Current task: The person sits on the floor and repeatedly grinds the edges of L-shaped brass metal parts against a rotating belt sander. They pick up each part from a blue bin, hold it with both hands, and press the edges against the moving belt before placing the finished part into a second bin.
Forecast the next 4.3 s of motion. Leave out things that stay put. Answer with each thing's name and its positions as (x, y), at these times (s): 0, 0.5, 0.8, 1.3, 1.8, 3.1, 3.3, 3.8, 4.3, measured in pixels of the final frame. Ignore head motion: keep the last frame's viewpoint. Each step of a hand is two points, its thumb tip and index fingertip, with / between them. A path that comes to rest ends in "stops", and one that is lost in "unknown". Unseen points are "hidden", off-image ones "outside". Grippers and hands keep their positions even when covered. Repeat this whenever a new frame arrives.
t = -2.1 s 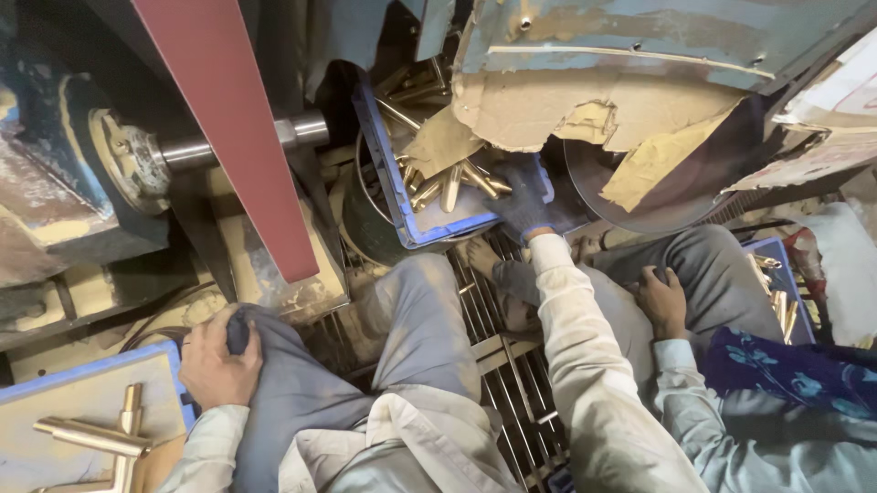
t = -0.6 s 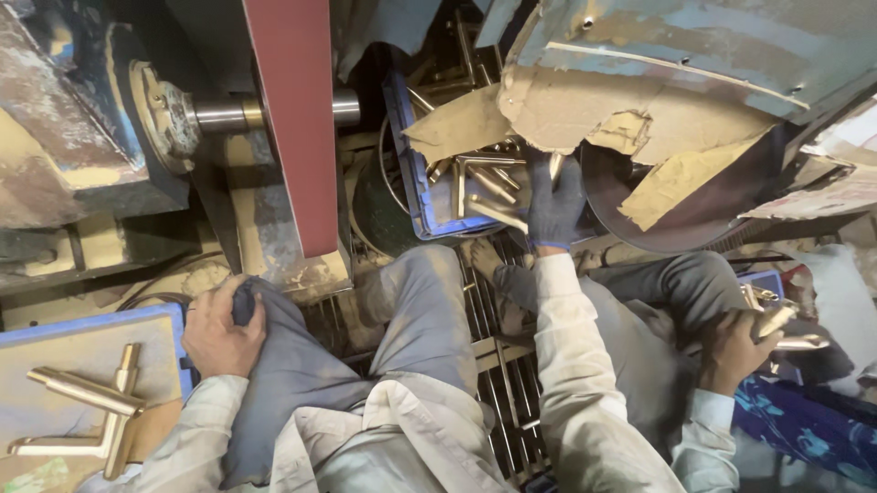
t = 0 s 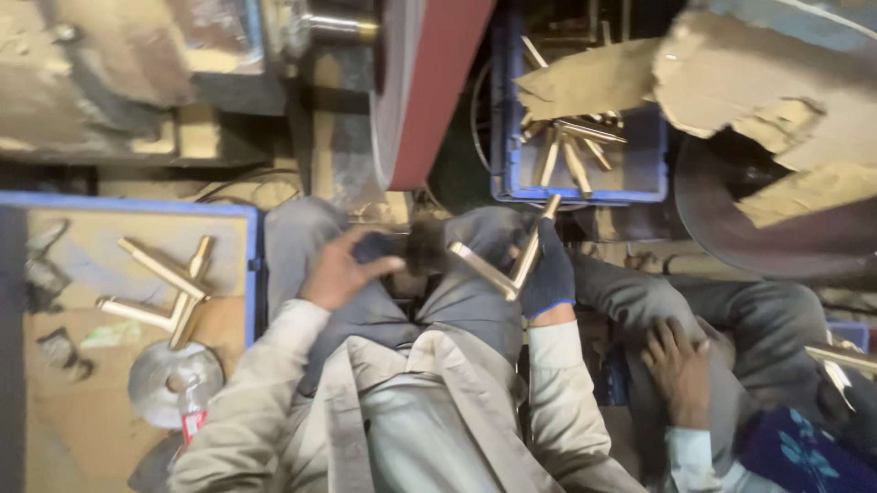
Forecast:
L-shaped brass part: (518, 274) (450, 273) (449, 269) (455, 258) (448, 221) (405, 194) (427, 194) (409, 198) (430, 197)
dark cloth pad with orange trim: (373, 249) (373, 269) (371, 268) (374, 268) (364, 243) (350, 225) (368, 228) (361, 227) (375, 231)
left hand: (395, 266)/(382, 240) (397, 263)/(398, 249) (393, 261)/(396, 242) (403, 263)/(405, 242) (389, 239)/(391, 220) (362, 200)/(366, 195) (380, 205)/(384, 198) (376, 207)/(378, 197) (392, 207)/(394, 199)
right hand: (549, 221)/(536, 221) (480, 238)/(470, 225) (433, 283)/(426, 262) (453, 264)/(468, 234) (448, 227)/(458, 203) (419, 186)/(420, 170) (439, 193)/(439, 176) (430, 190)/(430, 177) (444, 190)/(443, 175)

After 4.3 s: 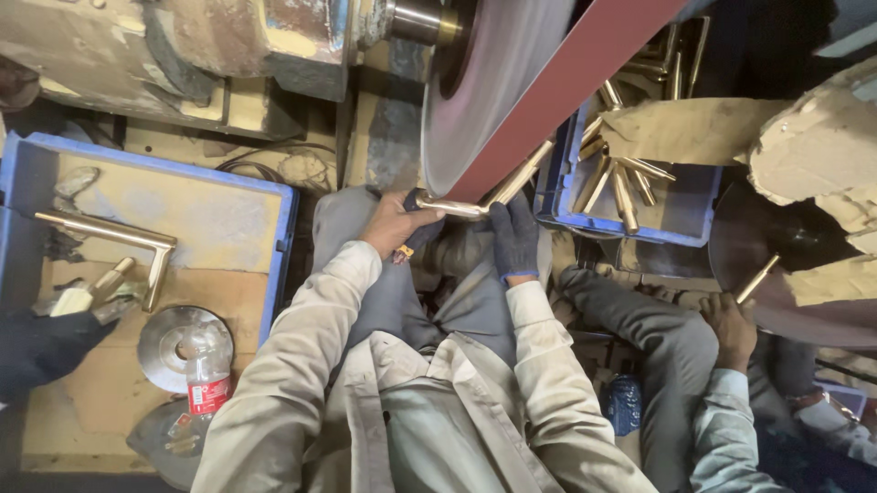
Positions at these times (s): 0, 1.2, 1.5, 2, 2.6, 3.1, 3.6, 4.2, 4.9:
L-shaped brass part: (480, 208) (468, 209) (463, 206) (478, 211) (461, 207) (456, 206) (472, 211) (463, 208) (458, 208)
right hand: (496, 204)/(496, 189) (491, 196)/(483, 199) (490, 193)/(481, 185) (502, 198)/(493, 197) (489, 191)/(480, 202) (487, 186)/(474, 190) (499, 194)/(487, 202) (491, 189)/(479, 200) (491, 186)/(478, 196)

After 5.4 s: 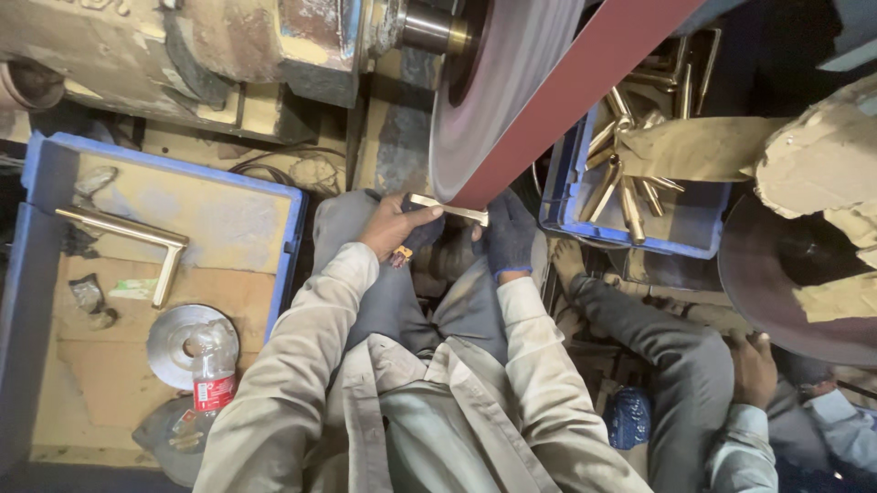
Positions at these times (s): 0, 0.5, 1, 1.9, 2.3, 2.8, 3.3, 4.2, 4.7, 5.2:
L-shaped brass part: (462, 212) (474, 215) (452, 208) (459, 212) (452, 215) (496, 225) (508, 220) (491, 224) (501, 238) (506, 226)
dark cloth pad with orange trim: (418, 236) (424, 237) (409, 233) (419, 236) (408, 243) (418, 254) (439, 248) (445, 238) (428, 254) (427, 247)
left hand: (436, 211)/(439, 209) (443, 214)/(447, 208) (427, 208)/(429, 204) (437, 210)/(439, 211) (428, 219)/(428, 216) (442, 243)/(447, 220) (451, 229)/(458, 218) (458, 215)/(462, 217) (445, 240)/(449, 217) (438, 229)/(443, 213)
right hand: (491, 197)/(487, 188) (503, 200)/(495, 203) (486, 194)/(473, 201) (498, 200)/(487, 197) (482, 211)/(478, 195) (496, 236)/(504, 220) (515, 221)/(525, 200) (515, 202)/(508, 203) (507, 242)/(519, 222) (514, 225)/(523, 205)

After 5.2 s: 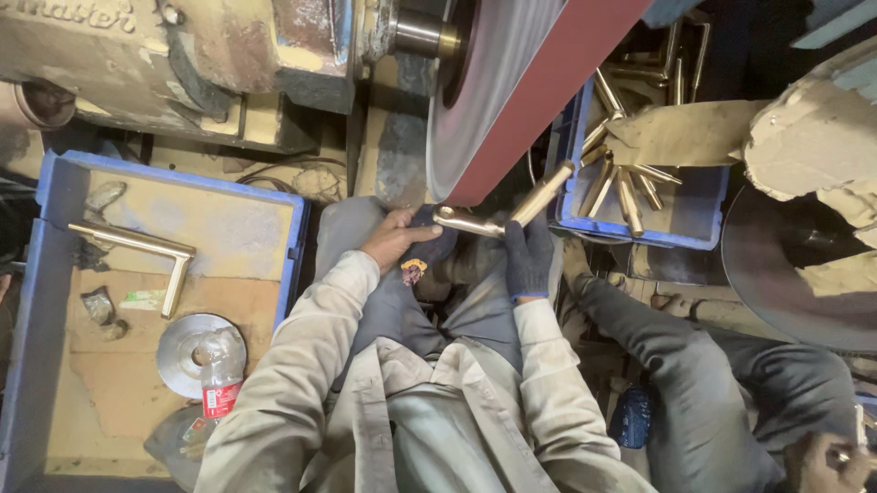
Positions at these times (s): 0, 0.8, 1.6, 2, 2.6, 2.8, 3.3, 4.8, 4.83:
L-shaped brass part: (504, 226) (475, 213) (468, 216) (455, 214) (455, 216) (446, 208) (450, 212) (486, 222) (486, 222)
dark cloth pad with orange trim: (428, 248) (426, 233) (417, 240) (414, 236) (407, 240) (409, 233) (402, 241) (435, 245) (435, 246)
left hand: (437, 230)/(442, 215) (432, 210)/(436, 211) (425, 216)/(431, 211) (422, 212)/(426, 210) (415, 216)/(421, 211) (417, 207)/(420, 207) (412, 214)/(417, 204) (445, 220)/(450, 215) (445, 220)/(450, 215)
right hand: (513, 225)/(521, 205) (500, 190)/(491, 199) (496, 194)/(488, 206) (492, 191)/(477, 195) (495, 198)/(486, 188) (483, 194)/(470, 201) (489, 196)/(483, 176) (498, 212)/(488, 187) (499, 211)/(489, 188)

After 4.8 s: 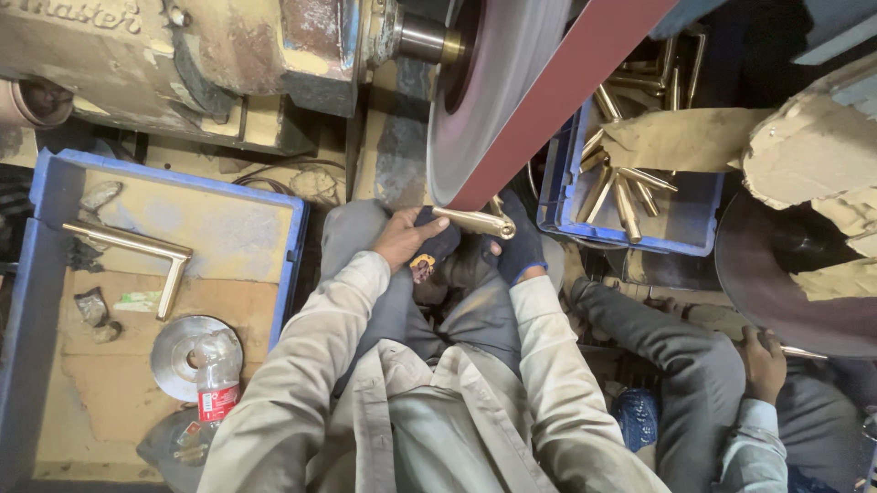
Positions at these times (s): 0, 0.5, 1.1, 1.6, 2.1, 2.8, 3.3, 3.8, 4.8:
L-shaped brass part: (485, 223) (477, 220) (460, 219) (441, 215) (427, 212) (430, 209) (466, 215) (472, 257) (457, 296)
dark cloth pad with orange trim: (434, 246) (431, 244) (419, 243) (407, 241) (397, 237) (400, 238) (429, 240) (414, 265) (413, 266)
left hand: (445, 221)/(449, 216) (440, 217)/(444, 215) (428, 217)/(433, 213) (412, 215)/(417, 215) (402, 209)/(407, 211) (403, 208)/(409, 208) (437, 212)/(440, 211) (421, 230)/(428, 228) (436, 233)/(443, 234)
right hand: (499, 212)/(488, 189) (491, 220)/(489, 190) (482, 213)/(476, 202) (469, 215)/(464, 211) (449, 230)/(452, 210) (456, 210)/(449, 204) (496, 204)/(480, 197) (490, 268)/(489, 245) (483, 294)/(467, 286)

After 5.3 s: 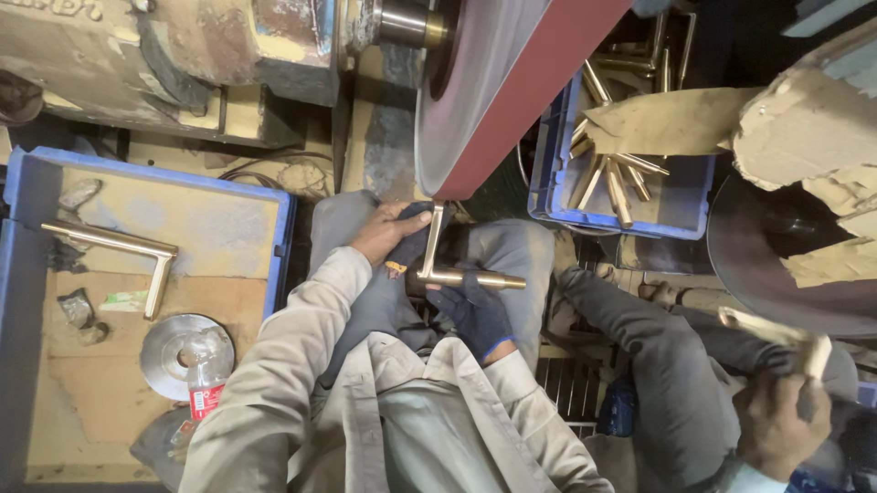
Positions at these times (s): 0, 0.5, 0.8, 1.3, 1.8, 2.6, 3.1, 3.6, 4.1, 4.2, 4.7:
L-shaped brass part: (448, 275) (447, 271) (452, 262) (459, 234) (465, 276) (464, 266) (459, 217) (456, 207) (456, 233) (453, 266) (445, 315)
dark cloth pad with orange trim: (410, 246) (410, 243) (411, 240) (410, 236) (412, 263) (410, 256) (412, 230) (412, 222) (411, 249) (405, 280) (392, 326)
left hand: (427, 217)/(433, 217) (426, 203)/(432, 206) (421, 201)/(430, 203) (415, 196)/(426, 204) (419, 223)/(424, 224) (417, 223)/(425, 219) (416, 197)/(429, 202) (411, 193)/(427, 193) (414, 218)/(424, 225) (414, 250)/(422, 250) (399, 316)/(406, 277)
right hand: (473, 275)/(456, 269) (472, 270)/(457, 264) (478, 259)/(465, 258) (481, 225)/(470, 227) (493, 269)/(473, 265) (502, 261)/(480, 255) (486, 212)/(466, 211) (477, 196)/(455, 190) (482, 225)/(467, 226) (486, 265)/(466, 264) (470, 317)/(451, 307)

